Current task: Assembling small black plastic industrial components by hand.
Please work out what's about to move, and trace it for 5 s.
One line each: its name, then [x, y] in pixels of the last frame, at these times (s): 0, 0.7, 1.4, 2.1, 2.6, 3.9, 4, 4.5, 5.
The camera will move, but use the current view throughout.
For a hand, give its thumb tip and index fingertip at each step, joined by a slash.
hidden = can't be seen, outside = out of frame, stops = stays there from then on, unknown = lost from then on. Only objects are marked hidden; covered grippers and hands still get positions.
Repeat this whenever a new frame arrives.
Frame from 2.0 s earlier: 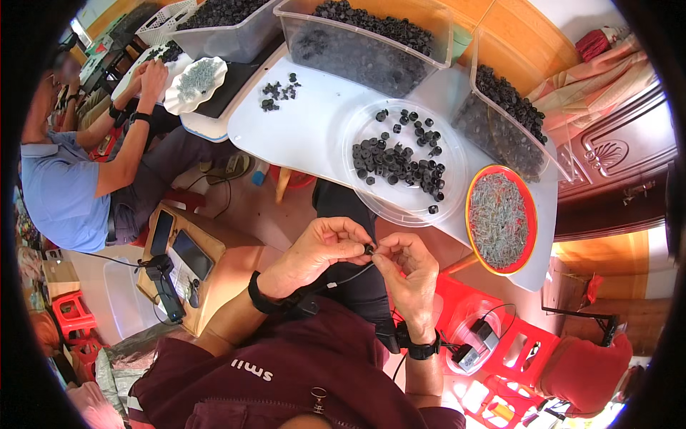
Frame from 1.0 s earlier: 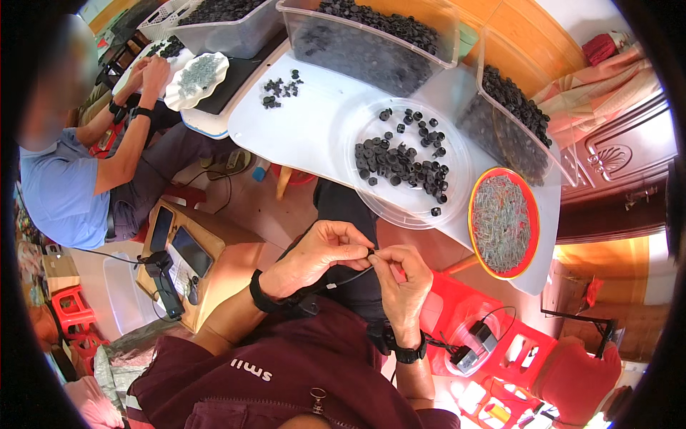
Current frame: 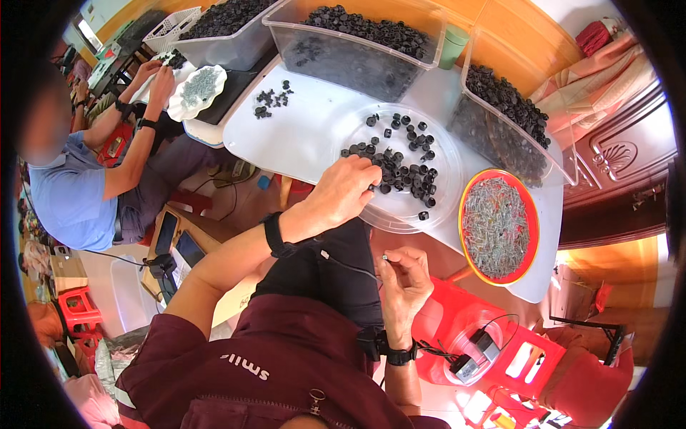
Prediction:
small black plastic insert: [385, 258] [373, 251] [366, 254] [352, 252] [350, 248] hidden hidden hidden hidden
round black plastic cap: [372, 188] [356, 217] [338, 230] [339, 235] [347, 242] [351, 248] [350, 249] [350, 250] [350, 255]
left hand: [370, 194]/[374, 183] [346, 210]/[361, 210] [333, 233]/[342, 222] [329, 233]/[344, 226] [336, 244]/[349, 230] [341, 250]/[354, 239] [340, 250]/[354, 239] [341, 255]/[355, 242] [339, 258]/[355, 246]
right hand: [380, 263]/[387, 254] [367, 261]/[377, 246] [360, 262]/[366, 248] [346, 262]/[359, 252] [346, 258]/[357, 250] [342, 261]/[353, 261] [342, 261]/[352, 262] [344, 262]/[353, 261] [345, 262]/[359, 261]

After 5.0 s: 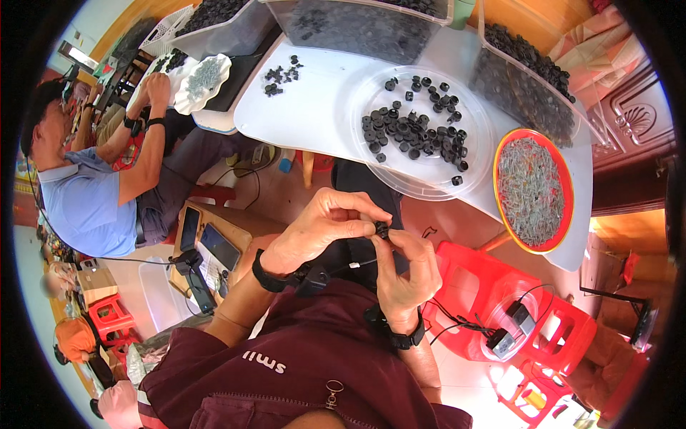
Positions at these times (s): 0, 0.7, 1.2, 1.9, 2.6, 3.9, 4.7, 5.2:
round black plastic cap: [382, 228] [385, 230] [381, 227] [380, 227] [382, 228] [373, 222] [375, 211] hidden
left hand: [370, 233]/[386, 219] [374, 234]/[386, 219] [369, 232]/[383, 217] [369, 228]/[382, 213] [371, 233]/[382, 216] [367, 224]/[374, 221] [370, 211]/[375, 210] [368, 206]/[384, 198]
right hand: [377, 237]/[393, 234] [380, 237]/[396, 234] [382, 241]/[389, 236] [384, 239]/[391, 229] [385, 236]/[392, 233] [369, 231]/[379, 222] [378, 217]/[382, 203] [446, 176]/[450, 162]

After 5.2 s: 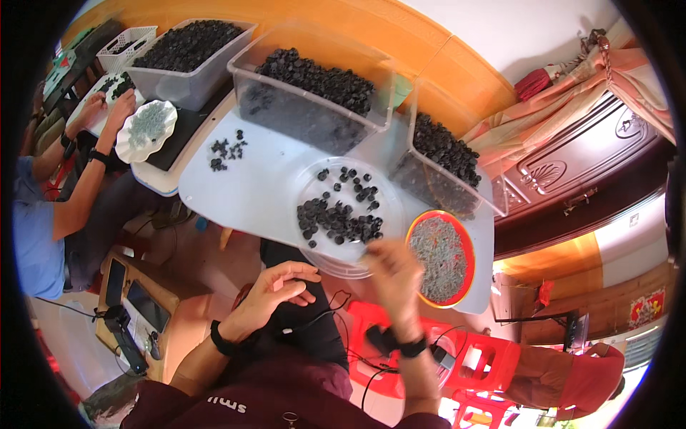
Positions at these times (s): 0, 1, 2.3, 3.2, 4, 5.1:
small black plastic insert: hidden [352, 238] [323, 291] [318, 294] [313, 293] [317, 300]
left hand: [302, 284]/[315, 276] [292, 288]/[303, 287] [320, 292]/[323, 283] [311, 293]/[316, 287] [307, 292]/[312, 286] [308, 301]/[313, 292]
right hand: [368, 258]/[372, 247] [355, 244]/[358, 234] [372, 284]/[380, 273] [428, 266]/[430, 264] [422, 261]/[425, 257] [326, 310]/[329, 306]

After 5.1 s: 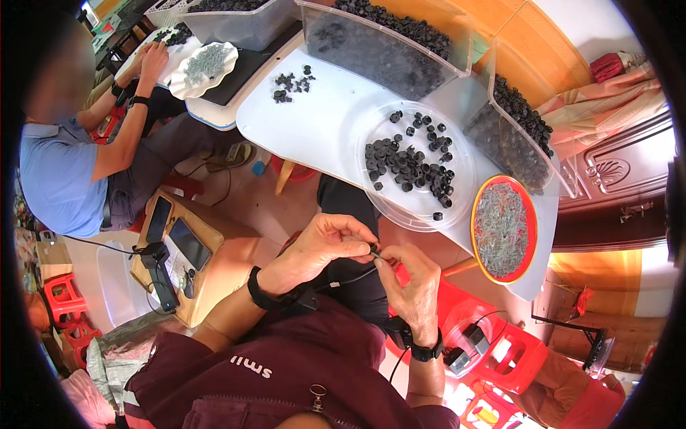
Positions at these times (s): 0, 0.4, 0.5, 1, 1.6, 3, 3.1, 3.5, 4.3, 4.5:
small black plastic insert: [373, 249] [374, 250] [377, 251] [377, 256] [407, 253] [390, 249] [388, 251] [372, 247] [372, 246] hidden
thin metal pin: [376, 255] [377, 255] [380, 257] hidden hidden [386, 243] [384, 244] [367, 242] hidden hidden
left hand: [364, 248]/[371, 239] [365, 250]/[372, 243] [367, 253]/[374, 244] [370, 259]/[376, 250] [402, 242]/[405, 241] [363, 231]/[373, 221] [358, 231]/[369, 222] [352, 229]/[366, 223] [358, 240]/[369, 228] [357, 242]/[367, 230]
right hand: [381, 261]/[385, 257] [383, 260]/[388, 258] [385, 260]/[389, 259] [381, 263]/[387, 263] [402, 258]/[414, 254] [388, 256]/[395, 247] [384, 256]/[391, 248] [371, 255]/[379, 244] [365, 255]/[380, 250] [365, 255]/[379, 248]

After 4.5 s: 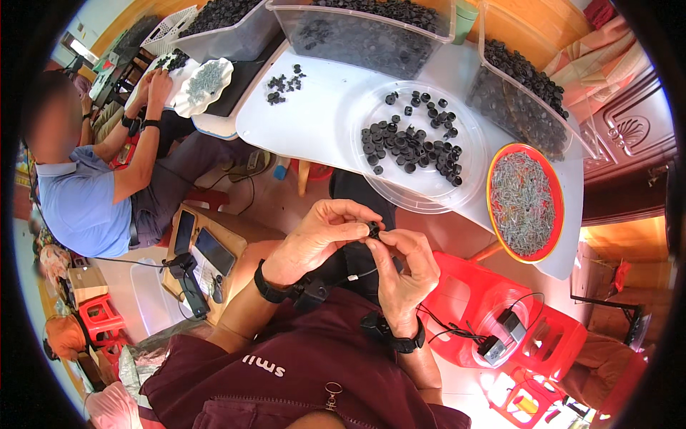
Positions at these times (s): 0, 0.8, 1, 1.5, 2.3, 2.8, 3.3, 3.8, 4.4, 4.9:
left hand: [362, 229]/[372, 216] [354, 232]/[364, 217] [361, 233]/[372, 220] [360, 240]/[372, 225] [364, 244]/[373, 226] [361, 244]/[371, 226] [363, 245]/[372, 226] [363, 242]/[372, 229] [359, 235]/[367, 230] [357, 232]/[362, 232]

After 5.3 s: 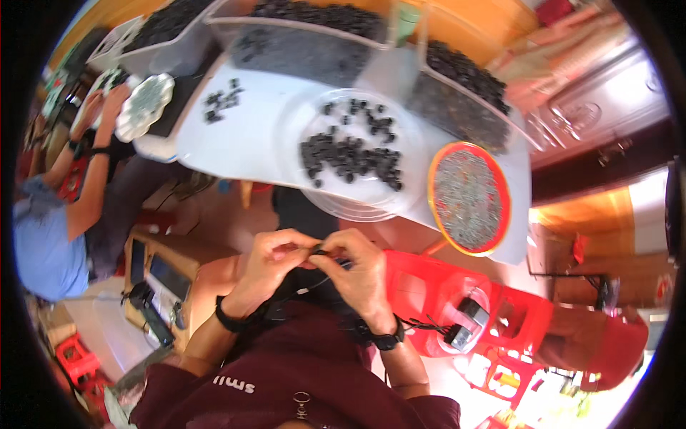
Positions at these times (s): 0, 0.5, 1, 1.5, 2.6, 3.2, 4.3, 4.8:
round black plastic cap: [318, 251] [301, 240] [315, 236] [372, 217] hidden [376, 198] stops
small black plastic insert: hidden hidden hidden hidden hidden [395, 181] hidden [312, 238]
left hand: [309, 250]/[317, 244] [289, 239]/[299, 233] [294, 237]/[305, 222] [290, 248]/[303, 234] [290, 243]/[300, 234] [300, 239]/[310, 236] [313, 231]/[325, 225] [302, 231]/[312, 228]
right hand: [317, 254]/[326, 246] [302, 245]/[313, 237] [316, 249]/[323, 231] [361, 228]/[373, 210] [398, 182]/[400, 169] [393, 182]/[394, 167] [324, 245]/[323, 232] [454, 189]/[457, 180]

